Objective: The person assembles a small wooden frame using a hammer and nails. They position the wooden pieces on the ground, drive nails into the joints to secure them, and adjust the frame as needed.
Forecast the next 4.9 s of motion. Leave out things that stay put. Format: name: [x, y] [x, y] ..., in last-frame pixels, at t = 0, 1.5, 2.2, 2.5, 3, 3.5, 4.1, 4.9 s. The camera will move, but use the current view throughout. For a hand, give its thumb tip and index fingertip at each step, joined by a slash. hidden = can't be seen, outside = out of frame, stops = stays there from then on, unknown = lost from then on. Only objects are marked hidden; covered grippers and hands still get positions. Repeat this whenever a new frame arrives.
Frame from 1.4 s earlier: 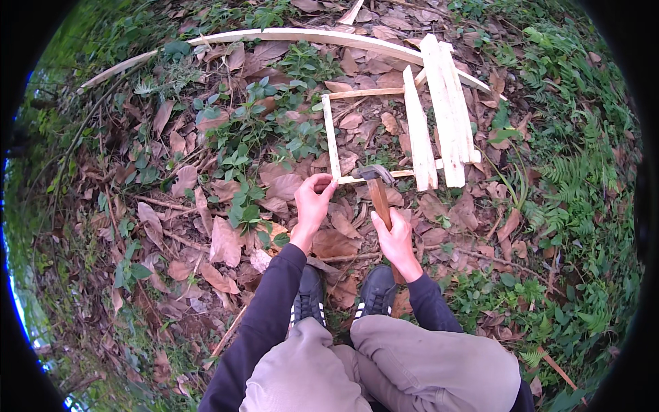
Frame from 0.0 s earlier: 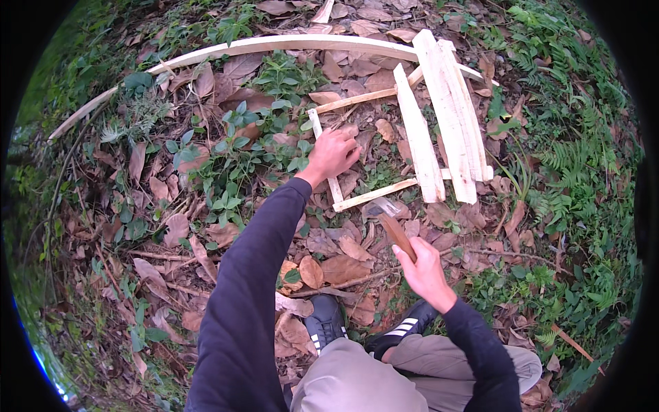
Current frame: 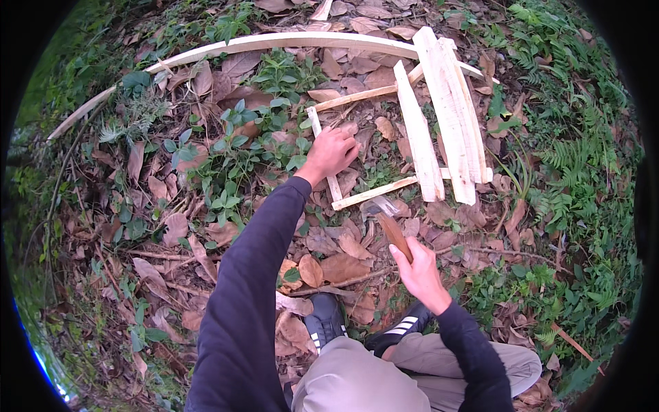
claw hammer with wooden handle: [392, 228] [363, 223] [356, 228] [368, 231] [393, 199] [383, 234] [376, 229] [358, 225]
left hand: [359, 149]/[349, 149] [361, 139]/[348, 147] [362, 135]/[350, 141] [365, 140]/[353, 146] [359, 141]/[347, 147] [366, 134]/[349, 142] [367, 130]/[354, 136] [360, 128]/[351, 134]
right hand: [395, 249]/[405, 251] [369, 244]/[378, 239] [364, 239]/[374, 235] [373, 246]/[384, 245] [384, 228]/[394, 228] [385, 257]/[392, 260] [374, 250]/[383, 246] [367, 250]/[377, 250]

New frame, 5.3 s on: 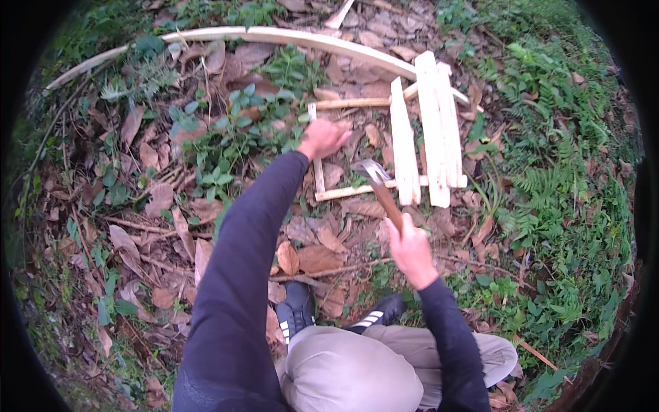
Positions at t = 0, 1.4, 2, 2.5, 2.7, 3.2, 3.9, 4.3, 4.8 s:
claw hammer with wooden handle: [385, 198] [479, 134] [431, 190] [443, 184] [450, 196] [435, 190] [447, 191] stops
small slatted wooden frame: [402, 141] [441, 143] [404, 161] [411, 173] [424, 181] [415, 175] [409, 174] [408, 171] [388, 166]
left hand: [349, 134]/[337, 136] [368, 163]/[359, 164] [367, 176]/[351, 174] [349, 200]/[354, 187] [382, 200]/[387, 177] [367, 197]/[366, 186] [387, 199]/[381, 193] [354, 191]/[345, 190] [348, 231]/[332, 221]
right hand: [390, 223]/[400, 226] [466, 153]/[470, 153] [412, 196]/[418, 200] [419, 200]/[427, 194] [419, 206]/[430, 213] [397, 216]/[408, 216] [409, 210]/[422, 219] [412, 206]/[424, 217] [422, 205]/[422, 206]

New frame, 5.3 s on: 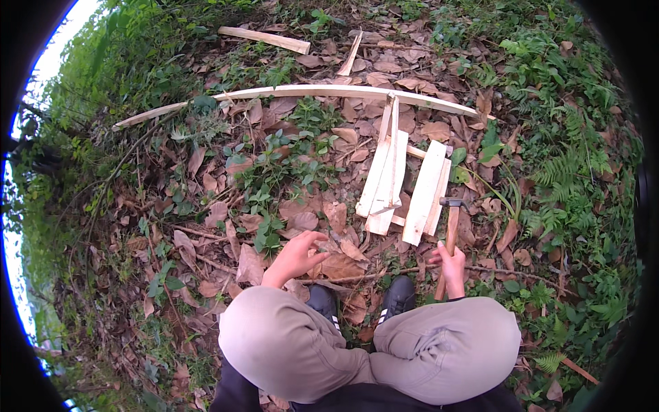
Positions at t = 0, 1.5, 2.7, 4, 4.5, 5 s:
claw hammer with wooden handle: [451, 235] [432, 218] [432, 241] [357, 189] stops
small slatted wooden frame: [398, 183] [387, 185] [379, 194] [372, 195] stops
left hand: [330, 254]/[327, 242] [350, 191]/[340, 173] [335, 205]/[327, 200] [323, 193]/[323, 188] [322, 191]/[323, 188] [322, 179]/[323, 195]
right hand: [440, 242]/[437, 249] [411, 235]/[422, 238] [409, 256]/[412, 252] [352, 211]/[365, 202] stops

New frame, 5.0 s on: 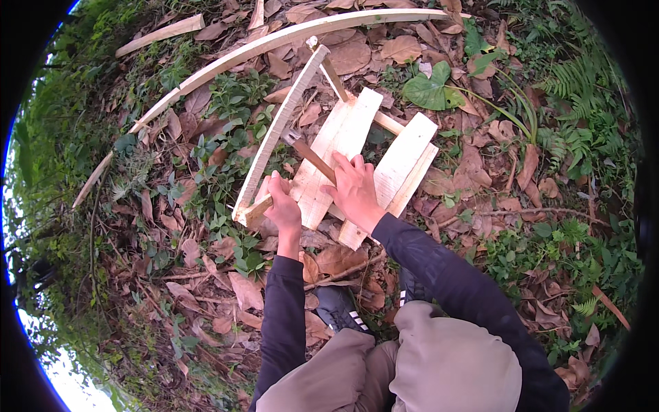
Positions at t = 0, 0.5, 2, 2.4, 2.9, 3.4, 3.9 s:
claw hammer with wooden handle: [317, 162] [372, 202] [292, 196] [284, 182] [400, 62] [279, 174] [273, 163]
left hand: [271, 172]/[280, 190] [291, 168]/[295, 166] [290, 158]/[294, 163] [285, 160]/[290, 166] [293, 158]/[298, 163] [285, 158]/[295, 166] [292, 158]/[297, 164]
right hand: [326, 190]/[336, 170] [385, 227]/[391, 214] [330, 222]/[342, 203] [327, 206]/[336, 185] [314, 209]/[336, 191] [326, 205]/[340, 189] [310, 204]/[330, 185]

